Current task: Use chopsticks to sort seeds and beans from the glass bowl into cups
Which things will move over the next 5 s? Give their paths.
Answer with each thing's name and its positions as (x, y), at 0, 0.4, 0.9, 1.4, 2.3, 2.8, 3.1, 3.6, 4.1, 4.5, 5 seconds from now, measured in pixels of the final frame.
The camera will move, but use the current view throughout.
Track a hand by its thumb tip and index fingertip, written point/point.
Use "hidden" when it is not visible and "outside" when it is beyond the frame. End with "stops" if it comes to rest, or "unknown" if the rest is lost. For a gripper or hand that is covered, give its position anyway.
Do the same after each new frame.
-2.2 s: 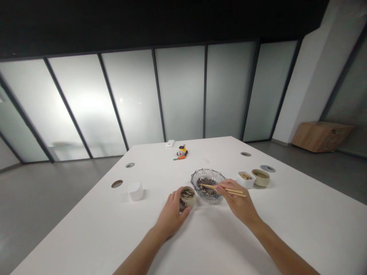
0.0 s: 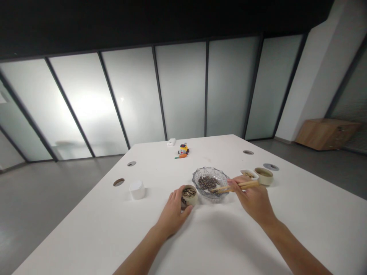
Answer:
right hand: (229, 180)/(228, 188) (223, 183)/(222, 190) (222, 184)/(223, 191) (228, 181)/(226, 187) (225, 181)/(225, 189) (228, 179)/(226, 184) (228, 178)/(230, 187) (230, 177)/(230, 184) (229, 181)/(228, 186) (225, 182)/(226, 188) (233, 178)/(229, 186)

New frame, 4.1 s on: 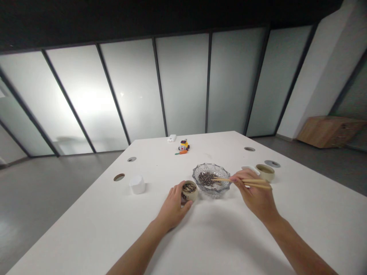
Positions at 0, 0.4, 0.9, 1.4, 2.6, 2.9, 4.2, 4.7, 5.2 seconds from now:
pair of wooden chopsticks: (240, 182) (234, 181) (241, 181) (238, 180) (234, 181) (235, 183) (238, 178) (223, 183) (259, 191)
right hand: (230, 176)/(228, 182) (225, 178)/(226, 184) (233, 174)/(229, 182) (231, 172)/(228, 177) (227, 175)/(225, 182) (229, 176)/(222, 183) (230, 172)/(226, 175) (218, 179)/(214, 184) (253, 189)/(243, 187)

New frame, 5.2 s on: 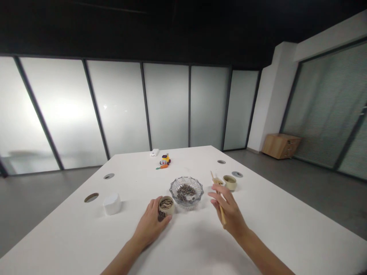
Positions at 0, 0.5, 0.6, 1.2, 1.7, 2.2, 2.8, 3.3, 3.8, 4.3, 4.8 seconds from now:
pair of wooden chopsticks: (218, 199) (241, 232) (237, 225) (259, 214) (263, 206) (259, 206) (193, 205) (213, 197) (202, 190) (202, 188) (195, 191)
beige ceramic cup with black lettering: (166, 208) (194, 223) (206, 222) (232, 204) (238, 194) stops
small white plastic cup: (112, 204) (112, 204) (112, 204) (112, 204) (112, 204) (112, 204) (123, 199) (137, 200) (144, 204) (150, 205) (155, 202)
left hand: (167, 217)/(163, 199) (196, 237)/(191, 213) (212, 237)/(204, 213) (216, 231)/(216, 208) (152, 200)/(154, 200) (126, 195)/(107, 189) (129, 198)/(120, 191) (137, 191)/(137, 195) (145, 197)/(143, 195) (154, 207)/(146, 195) (157, 208)/(152, 198)
right hand: (214, 198)/(208, 197) (216, 233)/(212, 215) (212, 233)/(207, 208) (231, 208)/(231, 193) (235, 194)/(238, 184) (234, 198)/(234, 189) (185, 203)/(177, 201) (210, 194)/(205, 188) (197, 184)/(197, 189) (197, 183)/(197, 188) (193, 187)/(192, 191)

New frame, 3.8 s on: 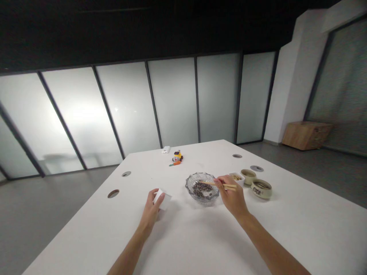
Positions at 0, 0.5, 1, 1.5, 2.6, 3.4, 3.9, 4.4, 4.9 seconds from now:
pair of wooden chopsticks: (221, 185) (220, 183) (213, 186) stops
small white plastic cup: (162, 199) (167, 200) (172, 197) (174, 197) (176, 199) stops
left hand: (163, 192)/(159, 191) (172, 202)/(163, 191) (174, 203)/(168, 193) (177, 204)/(171, 195) (179, 207)/(173, 197) stops
right hand: (215, 178)/(214, 184) (215, 178)/(214, 183) (210, 182)/(209, 186) (210, 182)/(209, 186) (211, 183)/(209, 186) (209, 185)/(208, 188) (210, 184)/(209, 188) (208, 185)/(208, 189) (210, 182)/(209, 188)

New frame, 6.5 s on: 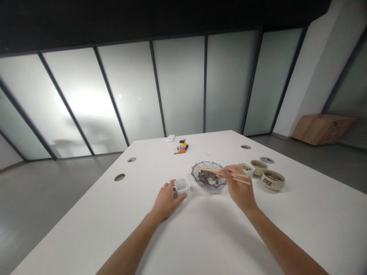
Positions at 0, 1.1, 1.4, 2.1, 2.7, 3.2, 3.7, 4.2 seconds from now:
pair of wooden chopsticks: (226, 175) (220, 176) (221, 176) (222, 175) (215, 177) (220, 177) stops

